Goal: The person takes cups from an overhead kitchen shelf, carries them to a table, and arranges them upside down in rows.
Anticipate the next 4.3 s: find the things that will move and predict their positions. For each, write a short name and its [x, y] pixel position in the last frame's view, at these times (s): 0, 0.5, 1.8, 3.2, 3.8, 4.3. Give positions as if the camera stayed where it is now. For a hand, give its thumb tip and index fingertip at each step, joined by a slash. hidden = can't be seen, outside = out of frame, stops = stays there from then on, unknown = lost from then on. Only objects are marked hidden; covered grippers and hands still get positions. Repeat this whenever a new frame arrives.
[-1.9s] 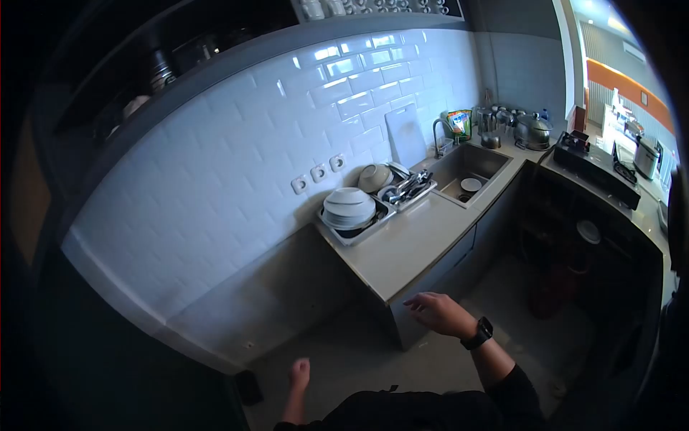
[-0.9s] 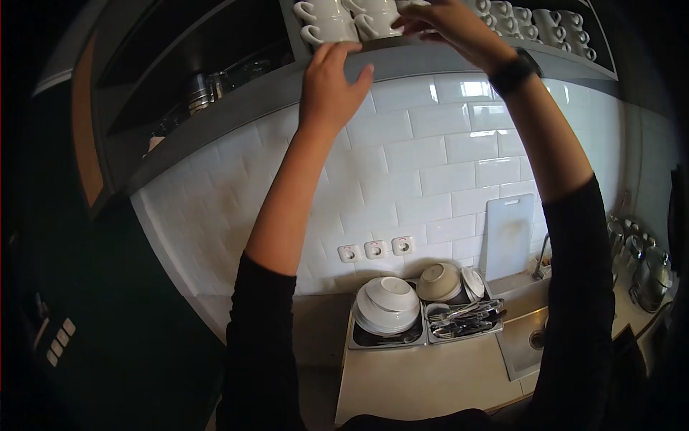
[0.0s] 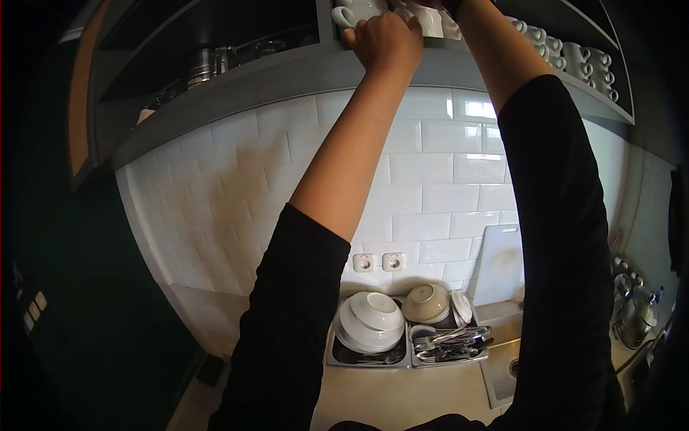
left hand: [416, 23]/[398, 35] [435, 20]/[425, 28] unknown

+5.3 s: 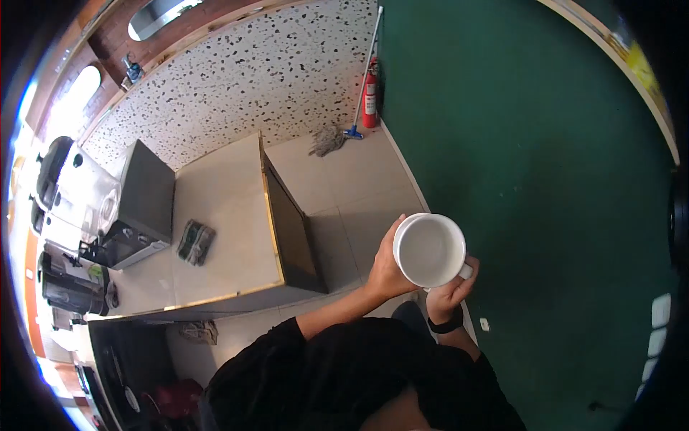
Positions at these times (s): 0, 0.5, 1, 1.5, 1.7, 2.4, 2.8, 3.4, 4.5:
white ceramic cup: [430, 250] [375, 84] [278, 57] [246, 54] [229, 58] [150, 114] [123, 132] [92, 169] [66, 207]
white ceramic cup: hidden hidden [284, 64] [250, 59] [234, 61] [157, 111] [126, 132] [95, 167] [67, 207]
white ceramic cup: hidden hidden [286, 66] [251, 60] [236, 62] [159, 110] [128, 132] [96, 166] [67, 207]
left hand: [432, 277]/[409, 219] [387, 104]/[358, 79] [294, 67]/[269, 63] [257, 61]/[237, 59] [242, 63]/[223, 65] [164, 110]/[150, 120] [132, 130]/[120, 137] [99, 165]/[92, 174] [69, 205]/[66, 210]
right hand: [460, 271]/[454, 251] [395, 86]/[391, 81] [292, 50]/[290, 52] [255, 47]/[254, 51] [236, 50]/[236, 53] [153, 103]/[154, 107] [126, 123]/[127, 127] [92, 161]/[94, 164] [66, 202]/[67, 203]

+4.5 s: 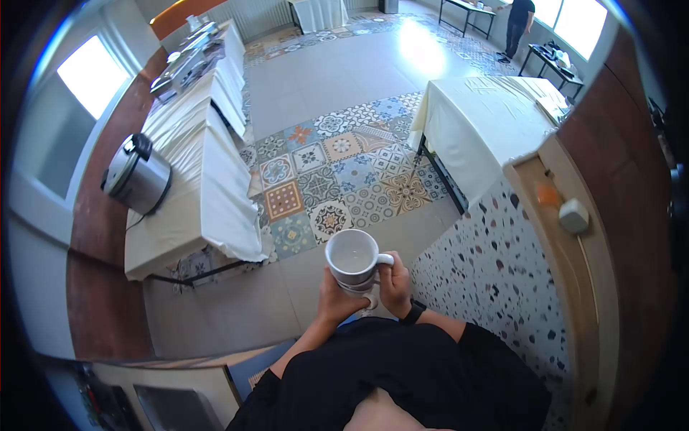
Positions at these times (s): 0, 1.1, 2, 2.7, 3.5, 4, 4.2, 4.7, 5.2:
white ceramic cup: [352, 254] [418, 60] [450, 33] [502, 60] [526, 98] [532, 111] [533, 110] [534, 102] [538, 96]
white ceramic cup: [355, 283] [412, 59] [445, 29] [496, 51] [524, 89] [530, 101] [530, 100] hidden hidden
white ceramic cup: [357, 291] [411, 55] [445, 26] [495, 47] [524, 85] [530, 98] [530, 96] hidden hidden
left hand: [369, 295]/[342, 262] [410, 69]/[415, 57] [441, 35]/[449, 35] [489, 55]/[502, 59] [516, 92]/[530, 98] [523, 105]/[534, 109] [524, 105]/[534, 108] [529, 93]/[540, 99] [534, 91]/[546, 96]
right hand: [380, 261]/[376, 260] [426, 60]/[425, 61] [453, 31]/[453, 32] [499, 52]/[499, 54] [523, 86]/[524, 90] [530, 100]/[530, 103] [531, 99]/[531, 102] [529, 96]/[530, 98] [527, 93]/[531, 95]

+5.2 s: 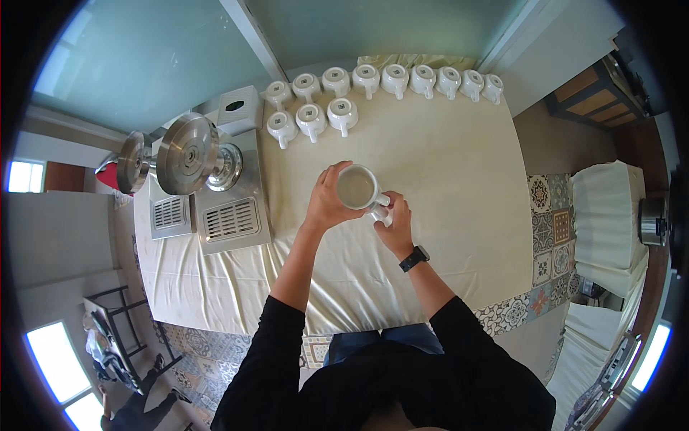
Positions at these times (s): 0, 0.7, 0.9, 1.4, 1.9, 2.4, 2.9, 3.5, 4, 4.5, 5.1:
white ceramic cup: [356, 186] [387, 156] [386, 130] [375, 109] stops
white ceramic cup: hidden [360, 196] [360, 196] [360, 196] [360, 196] [360, 196] [359, 195] [383, 207] [420, 200] [409, 119] [404, 106]
left hand: [366, 205]/[351, 162] [342, 193]/[317, 168] [326, 216]/[314, 199] [326, 219]/[316, 203] [325, 219]/[316, 203] [326, 219]/[316, 202] [325, 217]/[316, 203] [372, 197]/[368, 189] [363, 207]/[352, 194] [342, 242]/[330, 225] [343, 243]/[331, 225]
right hand: [382, 215]/[386, 196] [400, 145]/[395, 135] [377, 130]/[395, 109] [365, 119]/[373, 94] [364, 117]/[375, 95] [368, 129]/[385, 109] [360, 215]/[354, 177] [405, 211]/[404, 178] [449, 193]/[426, 179] [402, 124]/[423, 99] [393, 116]/[410, 92]

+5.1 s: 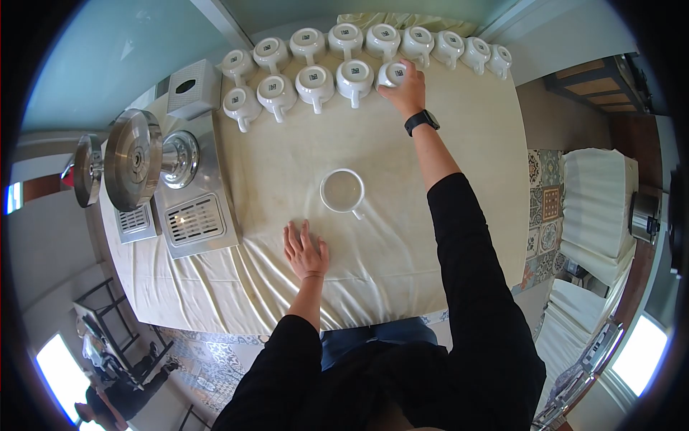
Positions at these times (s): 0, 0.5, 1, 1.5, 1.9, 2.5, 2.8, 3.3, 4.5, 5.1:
white ceramic cup: [342, 191] [342, 191] [342, 191] [377, 209] [434, 180] [436, 86] [433, 80] [437, 85] hidden hidden
left hand: [320, 240]/[305, 221] [320, 240]/[304, 220] [318, 238]/[303, 221] [360, 203]/[357, 200] [377, 232]/[373, 212] unknown
right hand: [379, 87]/[402, 59] [397, 91]/[424, 79] [354, 189]/[357, 172] [399, 203]/[384, 188] [451, 170]/[438, 162] [421, 94]/[443, 71] [416, 89]/[437, 68] [431, 121]/[451, 104] [551, 347]/[552, 343] [612, 252]/[612, 247]

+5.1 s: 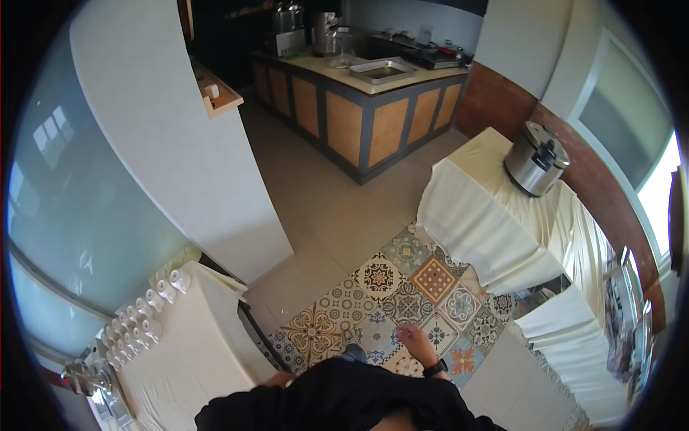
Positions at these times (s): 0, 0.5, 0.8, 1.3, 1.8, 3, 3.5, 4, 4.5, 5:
left hand: [298, 376]/[295, 372] [332, 181]/[331, 184] [294, 220]/[294, 220] [281, 175]/[278, 183] [257, 101]/[255, 105] [217, 84]/[217, 86] [217, 82]/[218, 83] [236, 58]/[235, 59] [268, 52]/[268, 54] [307, 42]/[306, 44]
right hand: [400, 334]/[396, 329] [407, 206]/[404, 205] [383, 128]/[381, 128] [334, 109]/[332, 110] [303, 85]/[302, 87] [245, 67]/[246, 67] [236, 59]/[235, 60] [255, 51]/[256, 52] [280, 36]/[282, 36] [306, 38]/[308, 39]

